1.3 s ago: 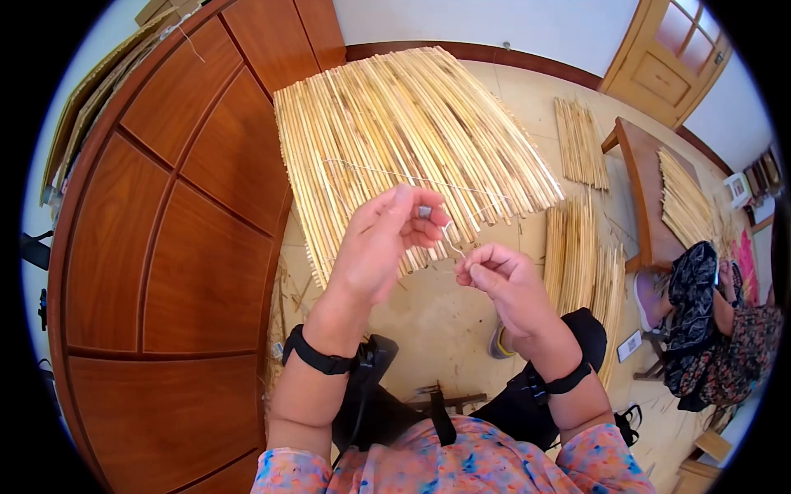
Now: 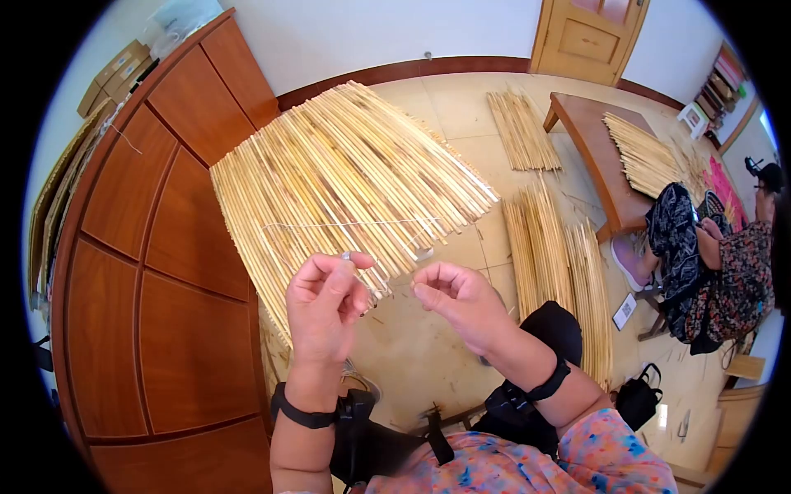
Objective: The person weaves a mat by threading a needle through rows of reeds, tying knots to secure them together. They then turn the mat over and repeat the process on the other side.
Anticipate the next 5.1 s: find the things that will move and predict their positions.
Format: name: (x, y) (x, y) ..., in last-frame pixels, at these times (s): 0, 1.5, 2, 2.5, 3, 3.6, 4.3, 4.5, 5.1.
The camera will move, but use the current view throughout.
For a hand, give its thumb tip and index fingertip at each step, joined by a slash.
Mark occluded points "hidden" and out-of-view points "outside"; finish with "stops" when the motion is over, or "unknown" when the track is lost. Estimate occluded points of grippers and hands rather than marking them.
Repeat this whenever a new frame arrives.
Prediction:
metal sewing needle: (414, 287) (434, 270) (427, 274) (415, 285) (410, 291) stops
white string: (340, 224) (298, 235) (298, 233) stops
left hand: (343, 261)/(346, 275) (417, 301)/(412, 286) (407, 296)/(402, 293) (394, 295)/(389, 287) (398, 300)/(392, 295) stops
right hand: (413, 292)/(412, 286) (425, 281)/(432, 281) (422, 283)/(426, 280) (408, 297)/(408, 291) (406, 301)/(408, 293) stops

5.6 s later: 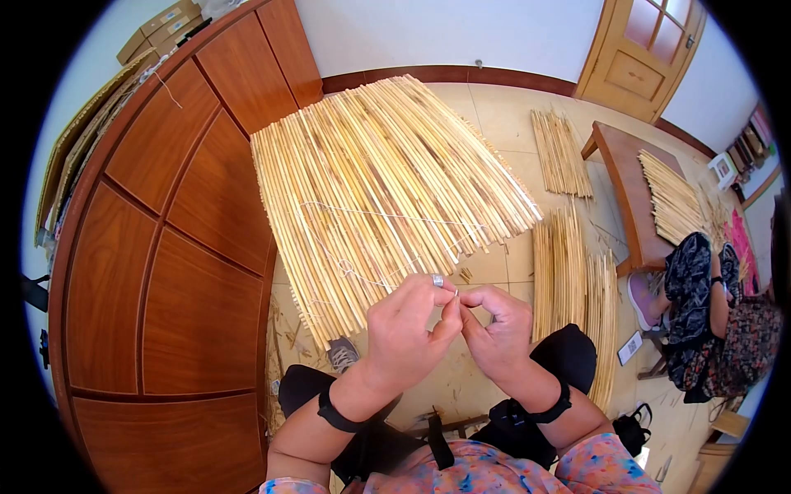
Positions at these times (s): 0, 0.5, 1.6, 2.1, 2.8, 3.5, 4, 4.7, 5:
left hand: (448, 301)/(447, 298) (447, 295)/(444, 287) (467, 305)/(463, 307) (446, 293)/(443, 292) (456, 305)/(451, 300) (451, 301)/(450, 299) (455, 302)/(449, 298) stops
right hand: (454, 306)/(457, 297) (450, 308)/(454, 298) (467, 293)/(477, 294) (449, 309)/(457, 304) (458, 303)/(462, 299) stops

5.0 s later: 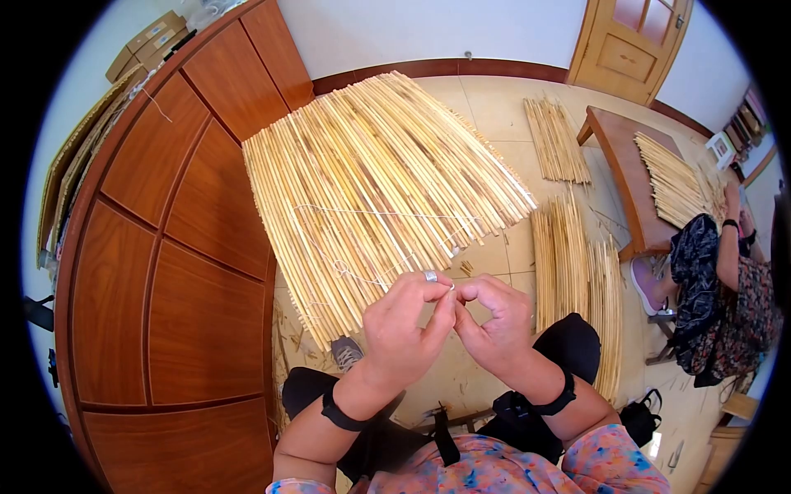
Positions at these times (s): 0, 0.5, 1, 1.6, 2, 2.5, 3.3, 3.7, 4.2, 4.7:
metal sewing needle: (454, 293) (453, 295) (443, 314) (456, 318) (457, 316) (457, 317) (458, 323) (455, 324) (455, 298) (458, 292)
left hand: (450, 295)/(444, 291) (449, 294)/(444, 290) (441, 289)/(444, 292) (455, 298)/(460, 304) (458, 300)/(460, 303) (458, 298)/(459, 304) (460, 297)/(463, 304) (457, 295)/(460, 302) (463, 305)/(462, 303) (461, 301)/(456, 299)
right hand: (449, 300)/(456, 296) (448, 301)/(455, 296) (466, 294)/(466, 277) (466, 296)/(463, 284) (465, 294)/(462, 287) (471, 287)/(472, 278) (469, 288)/(471, 279) (465, 295)/(463, 280) (465, 288)/(464, 285) (467, 285)/(462, 284)

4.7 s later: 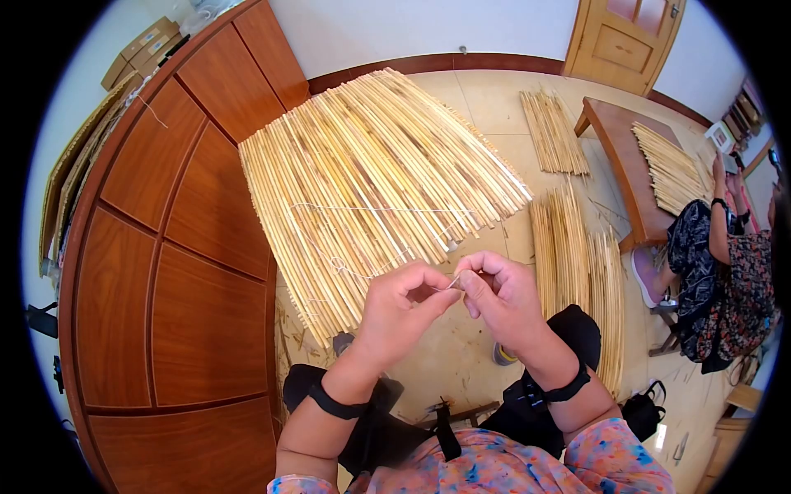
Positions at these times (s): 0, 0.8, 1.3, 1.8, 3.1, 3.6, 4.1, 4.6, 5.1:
metal sewing needle: (451, 285) (454, 283) (453, 279) (460, 279) (379, 274) (354, 267) (203, 246) (264, 223) (357, 247)
white string: (347, 209) (344, 208) (344, 210) (345, 209) (358, 207) (367, 207) (329, 262) (380, 271) (460, 292)
left hand: (454, 294)/(449, 292) (453, 295)/(450, 295) (449, 294)/(447, 294) (448, 290)/(451, 273) (370, 252)/(383, 266) (332, 246)/(351, 260) (201, 248)/(210, 247) (267, 218)/(275, 222) (378, 247)/(368, 205)
right hand: (460, 277)/(456, 277) (467, 267)/(464, 269) (457, 281)/(456, 262) (465, 268)/(457, 279) (427, 307)/(426, 296) (424, 337)/(413, 316) (481, 281)/(475, 279) (492, 299)/(495, 287) (455, 412)/(452, 413)

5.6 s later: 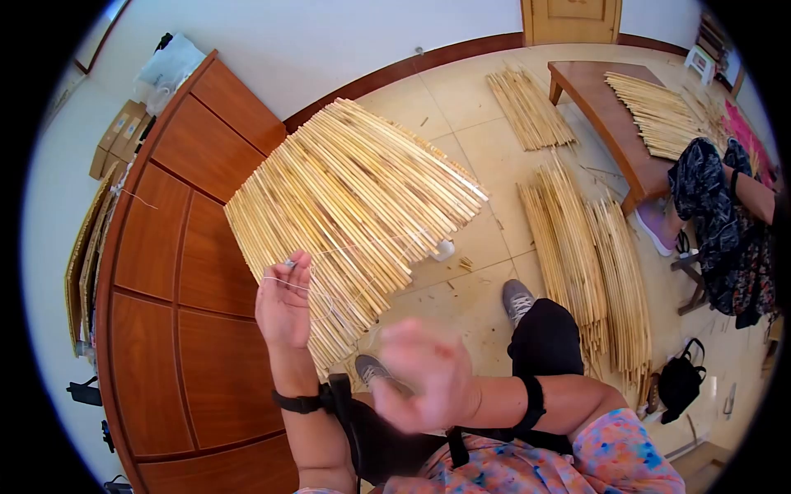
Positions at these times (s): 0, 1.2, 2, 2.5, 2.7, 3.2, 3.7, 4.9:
metal sewing needle: (282, 264) (282, 292) hidden hidden hidden hidden hidden (377, 279)
white string: (336, 251) (310, 268) (314, 257) (321, 260) (323, 258) (325, 260) (322, 264) (314, 265)
left hand: (277, 268)/(289, 262) (291, 299)/(285, 296) (362, 313)/(361, 282) (397, 290)/(392, 268) (392, 287)/(395, 271) (395, 287)/(397, 274) (393, 286)/(393, 270) (377, 283)/(374, 272)
right hand: (380, 383)/(374, 355) (441, 290)/(451, 264) (432, 235)/(430, 246) (413, 271)/(410, 274) (411, 272)/(410, 268) (416, 267)/(415, 266) (415, 277)/(414, 274) (395, 285)/(394, 286)

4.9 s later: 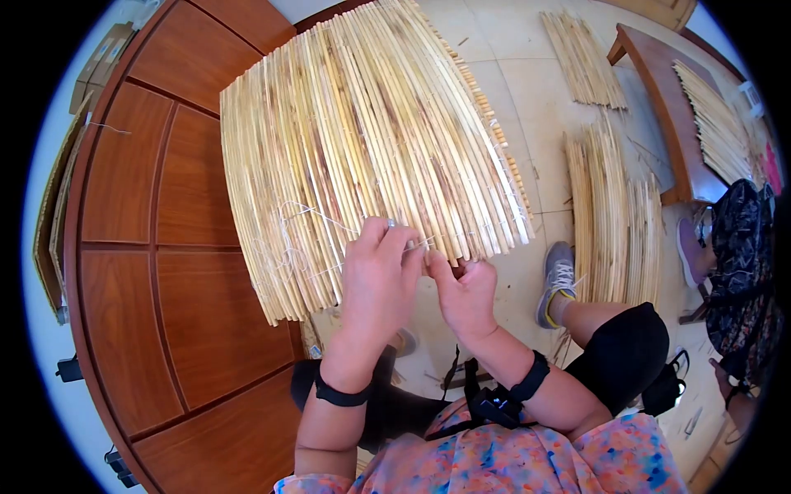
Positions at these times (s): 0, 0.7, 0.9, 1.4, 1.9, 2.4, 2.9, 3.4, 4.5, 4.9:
woven reed mat: (356, 153) (334, 161) (333, 162) (344, 162) (345, 159) (343, 159) (392, 132) (387, 143) (354, 155) (342, 160)
metal sewing needle: (412, 246) (360, 261) (361, 249) hidden hidden hidden hidden hidden (414, 248) hidden
white string: (321, 217) (297, 215) (294, 216) (297, 216) (297, 214) (295, 212) (336, 226) hidden (319, 245) (314, 253)
left hand: (410, 250)/(409, 235) (357, 269)/(355, 254) (362, 260)/(361, 246) (365, 248)/(361, 246) (366, 249)/(361, 248) (385, 253)/(380, 243) (412, 257)/(408, 254) (401, 276)/(400, 275) (399, 212)/(406, 242) (406, 207)/(408, 238)
right hand: (433, 253)/(429, 250) (436, 250)/(432, 248) (436, 251)/(433, 247) (432, 255)/(432, 255) (433, 255)/(430, 255) (432, 253)/(428, 258) (431, 255)/(430, 260) (426, 260)/(430, 274) (430, 255)/(423, 248) (431, 246)/(425, 239)

